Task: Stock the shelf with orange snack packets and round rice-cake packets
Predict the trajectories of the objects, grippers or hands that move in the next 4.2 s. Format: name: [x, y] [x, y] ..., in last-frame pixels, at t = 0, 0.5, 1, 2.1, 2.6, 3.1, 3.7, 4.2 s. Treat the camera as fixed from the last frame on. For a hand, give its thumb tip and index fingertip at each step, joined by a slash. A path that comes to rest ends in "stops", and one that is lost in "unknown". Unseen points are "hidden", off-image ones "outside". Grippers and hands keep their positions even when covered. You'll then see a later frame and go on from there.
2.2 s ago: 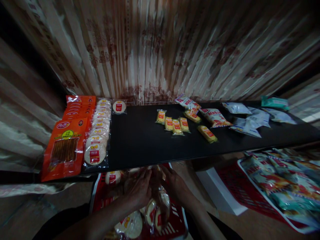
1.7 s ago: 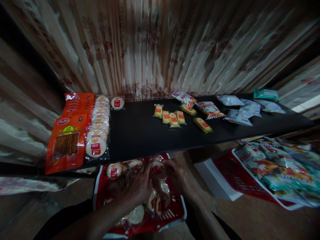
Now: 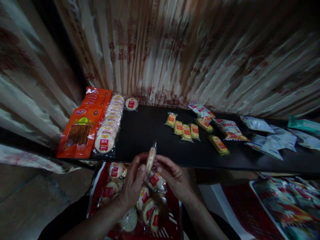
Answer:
round rice-cake packet with red label: [150, 161] [142, 168] [147, 174] [153, 160] [160, 141] [155, 128] [137, 113] [135, 109]
left hand: [143, 164]/[149, 156] [131, 171]/[145, 165] [144, 185]/[140, 168] [140, 170]/[148, 163] [146, 149]/[157, 142] [144, 140]/[151, 127] [138, 130]/[139, 117] [138, 125]/[139, 114]
right hand: [159, 168]/[154, 157] [153, 177]/[147, 170] [156, 180]/[148, 174] [159, 163]/[154, 161] [165, 147]/[161, 142] [159, 132]/[158, 128] [141, 117]/[140, 113] [139, 113]/[139, 109]

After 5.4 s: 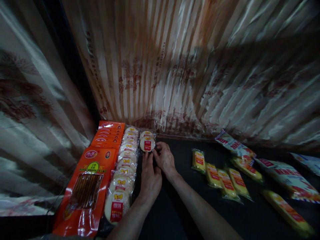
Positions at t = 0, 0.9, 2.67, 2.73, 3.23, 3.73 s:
left hand: [155, 169]/[152, 153] [158, 175]/[156, 155] outside outside outside outside
right hand: [155, 150]/[155, 146] [157, 156]/[152, 152] outside outside outside outside

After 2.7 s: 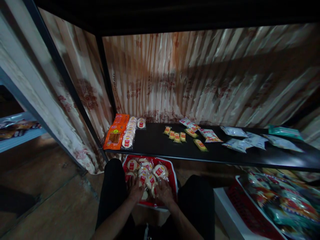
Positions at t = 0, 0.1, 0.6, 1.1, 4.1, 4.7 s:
left hand: [143, 187]/[139, 178] [142, 188]/[139, 178] [142, 190]/[139, 180] [141, 190]/[137, 179] [143, 185]/[142, 177] [141, 191]/[142, 184]

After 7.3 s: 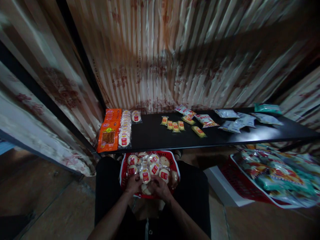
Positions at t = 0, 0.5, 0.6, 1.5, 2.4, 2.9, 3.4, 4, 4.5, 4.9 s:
round rice-cake packet with red label: [145, 176] [145, 172] [146, 172] [140, 175] [146, 177] [146, 171] [146, 161] [147, 147] [144, 136] [143, 130]
left hand: [144, 180]/[142, 178] [142, 175]/[142, 175] [143, 175]/[142, 175] [138, 170]/[143, 171] [143, 173]/[143, 170] [142, 169]/[140, 168] [142, 162]/[142, 160] [140, 151]/[142, 146] [140, 142]/[142, 138] [141, 138]/[142, 133]
right hand: [152, 184]/[150, 179] [152, 180]/[151, 173] [152, 178]/[151, 172] [150, 183]/[145, 177] [152, 179]/[149, 178] [153, 175]/[155, 171] [152, 166]/[152, 164] [152, 150]/[153, 149] [150, 139]/[151, 137] [149, 133]/[149, 131]

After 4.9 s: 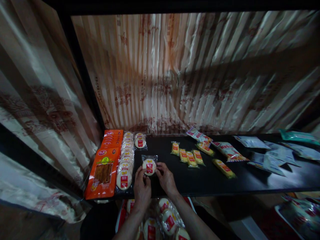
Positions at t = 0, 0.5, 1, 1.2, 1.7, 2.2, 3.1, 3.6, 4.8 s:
round rice-cake packet with red label: [149, 167] [146, 156] [143, 150] [142, 149] [141, 147] stops
left hand: [147, 178]/[148, 169] [148, 168]/[147, 160] [147, 161]/[146, 153] [146, 159]/[145, 152] [144, 157]/[143, 151] [144, 156]/[142, 151] [147, 172]/[150, 165] [151, 206]/[152, 190] outside/[156, 236]
right hand: [156, 169]/[156, 166] [152, 159]/[152, 156] [150, 153]/[149, 151] [149, 152]/[148, 150] [148, 151]/[146, 148] [148, 150]/[146, 149] [152, 165]/[147, 163] [156, 196]/[149, 188] outside/[169, 227]

